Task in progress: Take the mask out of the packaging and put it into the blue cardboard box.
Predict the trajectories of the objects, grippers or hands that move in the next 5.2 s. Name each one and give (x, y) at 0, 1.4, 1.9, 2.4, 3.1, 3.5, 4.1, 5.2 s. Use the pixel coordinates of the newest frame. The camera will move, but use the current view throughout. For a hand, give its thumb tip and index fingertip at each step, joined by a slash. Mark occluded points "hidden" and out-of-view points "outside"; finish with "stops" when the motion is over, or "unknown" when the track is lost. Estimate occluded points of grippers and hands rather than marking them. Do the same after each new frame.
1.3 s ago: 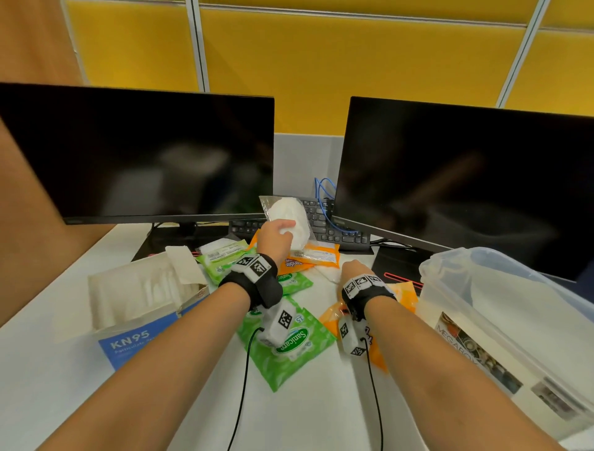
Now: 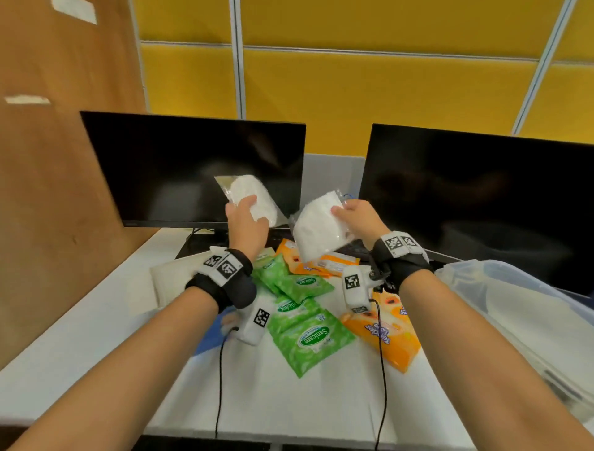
white mask in clear wrapper: (251, 197) (139, 211) (204, 222) (226, 215) (217, 267) hidden hidden hidden
left hand: (260, 219)/(253, 198) (146, 242)/(146, 219) (198, 260)/(204, 264) (225, 276)/(238, 272) (209, 277)/(207, 278) (204, 277)/(204, 265) (195, 280)/(201, 263) (192, 279)/(184, 240)
right hand: (331, 209)/(337, 220) (184, 224)/(183, 240) (220, 215)/(216, 221) (244, 212)/(239, 215) (223, 267)/(223, 259) (220, 288)/(222, 284) (241, 241)/(242, 246) (197, 233)/(207, 230)

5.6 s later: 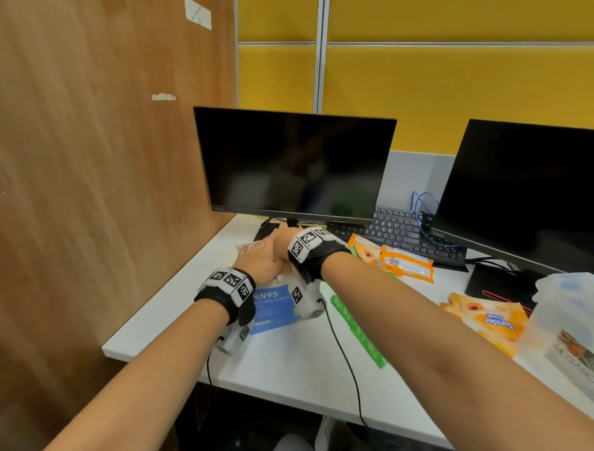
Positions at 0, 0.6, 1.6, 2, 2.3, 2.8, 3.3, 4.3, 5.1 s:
white mask in clear wrapper: hidden hidden (326, 246) (331, 246) (349, 233) (343, 183) (215, 195) (218, 212) (295, 197)
white mask in clear wrapper: hidden hidden hidden hidden hidden (355, 224) (324, 193) hidden hidden
small light-green wipes pack: hidden (352, 258) (365, 241) (386, 246) (381, 247) (367, 258) stops
left hand: (285, 256)/(284, 232) (342, 257)/(351, 245) (351, 241)/(359, 244) (341, 255)/(311, 254) (342, 245)/(338, 244) (341, 207)/(335, 202) (224, 209)/(211, 201) (218, 216)/(232, 218) (286, 218)/(286, 231)
right hand: (278, 252)/(283, 243) (345, 289)/(343, 270) (352, 253)/(361, 238) (385, 251)/(387, 256) (376, 255)/(382, 251) (364, 223)/(367, 206) (333, 191)/(347, 193) (244, 260)/(248, 234) (314, 199)/(318, 193)

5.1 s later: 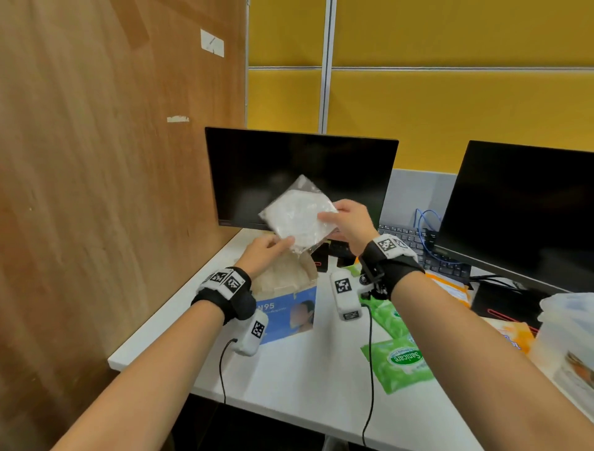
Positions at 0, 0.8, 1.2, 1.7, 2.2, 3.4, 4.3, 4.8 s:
white mask in clear wrapper: (300, 215) (310, 241) (296, 270) hidden hidden hidden hidden hidden
green Sanicare wipes pack: (403, 361) (403, 361) (403, 361) (403, 361) (403, 361) (394, 336) (409, 339) (409, 339)
orange Tender Love wipes pack: (449, 345) (449, 345) (449, 345) (449, 345) (449, 345) (414, 345) (423, 311) (435, 352)
orange Tender Love wipes pack: (511, 334) (511, 334) (511, 334) (511, 334) hidden (470, 326) (494, 340) (494, 340)
left hand: (292, 235)/(291, 247) (293, 273)/(296, 280) (294, 273)/(294, 257) (297, 277)/(295, 261) (400, 324)/(402, 294) (387, 358)/(388, 320) (351, 290)/(331, 263) (247, 259)/(227, 257)
right hand: (319, 216)/(322, 211) (310, 210)/(309, 198) (296, 245)/(291, 230) (307, 260)/(306, 254) (433, 328)/(437, 306) (405, 359)/(421, 318) (397, 329)/(390, 308) (295, 275)/(309, 266)

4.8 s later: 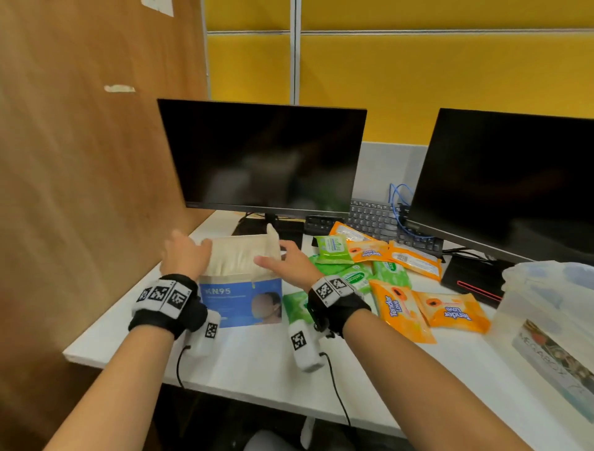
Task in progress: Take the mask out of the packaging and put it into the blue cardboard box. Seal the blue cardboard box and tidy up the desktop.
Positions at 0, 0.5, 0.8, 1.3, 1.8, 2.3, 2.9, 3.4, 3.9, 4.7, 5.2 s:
blue KN95 cardboard box: (239, 282) (303, 288) (303, 291) (300, 297) (306, 297) (305, 293) (302, 291) stops
left hand: (206, 242)/(186, 241) (262, 249)/(271, 249) (268, 256)/(264, 241) (262, 245)/(277, 246) (301, 295)/(305, 286) (294, 297)/(298, 293) (285, 285)/(293, 275) (276, 282)/(284, 273) (280, 282)/(280, 278) (288, 257)/(296, 252) (300, 255)/(302, 237)
right hand: (257, 256)/(275, 247) (338, 255)/(330, 239) (325, 239)/(326, 249) (340, 259)/(323, 236) (327, 272)/(333, 264) (329, 276)/(332, 274) (334, 264)/(334, 262) (343, 266)/(332, 260) (338, 266)/(334, 262) (312, 282)/(312, 278) (311, 281)/(305, 276)

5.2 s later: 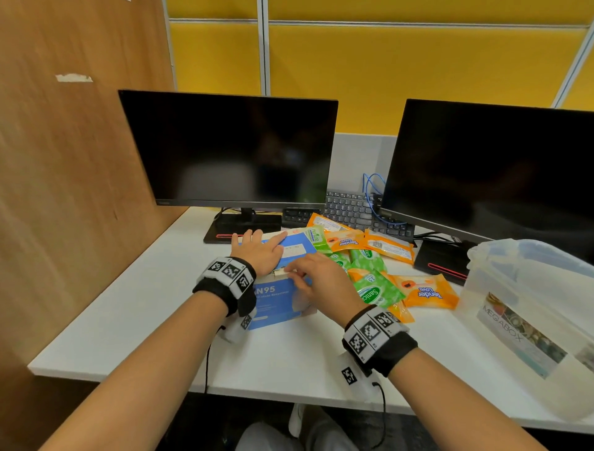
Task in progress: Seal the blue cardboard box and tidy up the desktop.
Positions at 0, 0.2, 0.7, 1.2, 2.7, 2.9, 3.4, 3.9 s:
blue KN95 cardboard box: (278, 282) (276, 283) (278, 283) (278, 282) (279, 283) (280, 283) (279, 281) (245, 272)
left hand: (279, 247)/(280, 228) (276, 245)/(281, 228) (278, 251)/(281, 229) (277, 250)/(281, 229) (279, 247)/(281, 231) (277, 246)/(282, 231) (278, 248)/(280, 242) (334, 256)/(336, 239)
right hand: (290, 271)/(285, 266) (283, 267)/(283, 266) (290, 276)/(290, 263) (285, 278)/(284, 267) (283, 270)/(278, 270) (283, 269)/(284, 270) (292, 265)/(287, 265) (388, 288)/(394, 271)

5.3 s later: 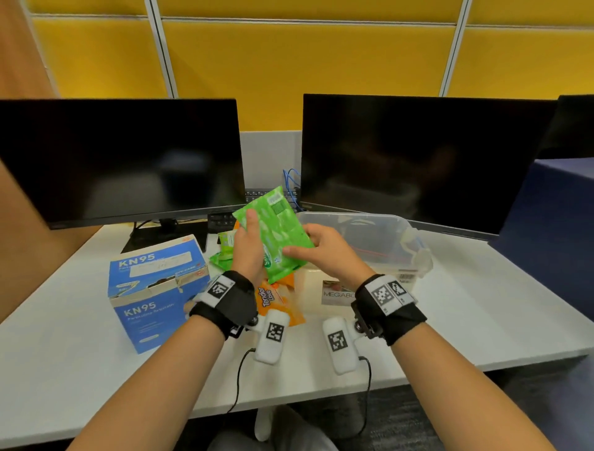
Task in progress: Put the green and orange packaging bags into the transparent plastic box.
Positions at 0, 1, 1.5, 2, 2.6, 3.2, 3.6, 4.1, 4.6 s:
transparent plastic box: (364, 256) (364, 256) (352, 248) (384, 256) (379, 255) stops
green Sanicare wipes pack: (275, 233) (313, 265) (328, 277) stops
green Sanicare wipes pack: hidden hidden hidden (255, 285) (213, 279) (205, 274) (236, 227) (326, 220) (345, 249)
small light-green wipes pack: (227, 242) (227, 242) (227, 242) (227, 242) (225, 241) (220, 233) (342, 193) hidden hidden

